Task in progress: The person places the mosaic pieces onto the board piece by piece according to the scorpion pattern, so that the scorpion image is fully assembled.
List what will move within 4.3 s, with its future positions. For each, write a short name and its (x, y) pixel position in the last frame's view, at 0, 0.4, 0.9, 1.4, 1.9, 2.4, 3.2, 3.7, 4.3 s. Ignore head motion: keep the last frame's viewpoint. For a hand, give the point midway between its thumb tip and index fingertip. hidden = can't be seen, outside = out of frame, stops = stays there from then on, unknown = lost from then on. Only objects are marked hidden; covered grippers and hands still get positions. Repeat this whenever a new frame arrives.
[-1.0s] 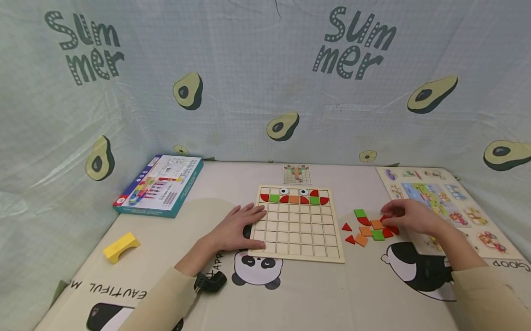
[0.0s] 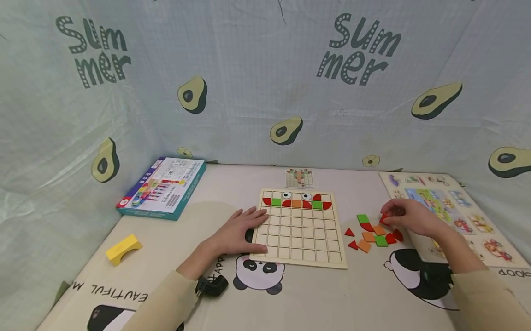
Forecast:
red quarter-circle mosaic piece: (383, 219) (362, 209) (328, 200) (301, 194) (290, 193) (279, 191) stops
right hand: (377, 219) (356, 208) (324, 198) (297, 191) (285, 190) (275, 189) (272, 191) (272, 191) (297, 188)

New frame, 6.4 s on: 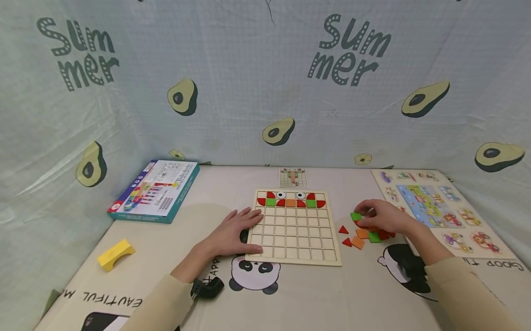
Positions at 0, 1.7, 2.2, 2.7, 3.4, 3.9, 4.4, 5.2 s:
green square mosaic piece: (356, 216) (302, 208) (282, 208) stops
right hand: (352, 219) (299, 205) (280, 205) (278, 208) (284, 202) (305, 203) (333, 212) (366, 218)

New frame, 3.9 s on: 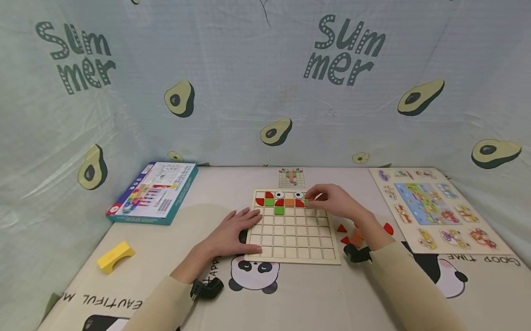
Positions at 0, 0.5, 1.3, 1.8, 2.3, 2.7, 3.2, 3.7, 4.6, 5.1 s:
orange square mosaic piece: (371, 225) (371, 225) (371, 225) (372, 225) (372, 225) (372, 225) (371, 224) (361, 217) (313, 211) (296, 209)
right hand: (304, 203) (331, 212) (364, 216) (363, 223) (363, 224) (365, 225) (365, 221) (356, 214) (308, 206) (291, 205)

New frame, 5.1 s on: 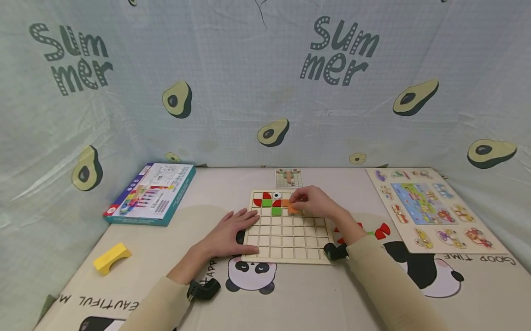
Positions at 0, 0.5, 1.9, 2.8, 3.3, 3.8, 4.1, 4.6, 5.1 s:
green square mosaic piece: (370, 236) (370, 236) (370, 236) (370, 236) (370, 236) (369, 235) (369, 232) (370, 229) (360, 219)
right hand: (288, 205) (282, 207) (312, 208) (346, 220) (358, 228) (363, 236) (363, 233) (363, 227) (356, 216)

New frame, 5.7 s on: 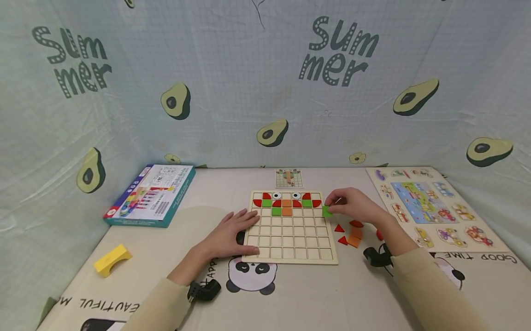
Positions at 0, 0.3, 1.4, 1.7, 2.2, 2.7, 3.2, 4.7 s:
green square mosaic piece: (327, 211) (313, 210) (297, 211) stops
right hand: (323, 209) (309, 207) (293, 209) (293, 209) (294, 208) (306, 205) (328, 212) (351, 224)

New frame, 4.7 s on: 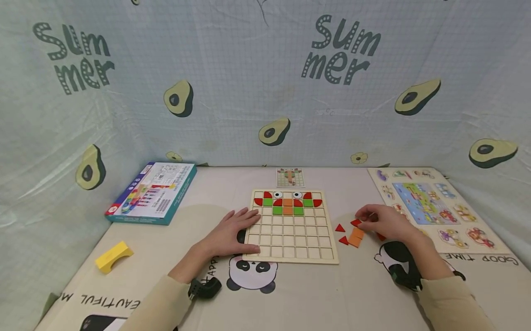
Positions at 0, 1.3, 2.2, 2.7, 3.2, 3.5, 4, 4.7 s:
red quarter-circle mosaic piece: (357, 222) (354, 218) (316, 212) (291, 215) (281, 219) stops
right hand: (352, 224) (352, 218) (313, 211) (289, 213) (278, 216) stops

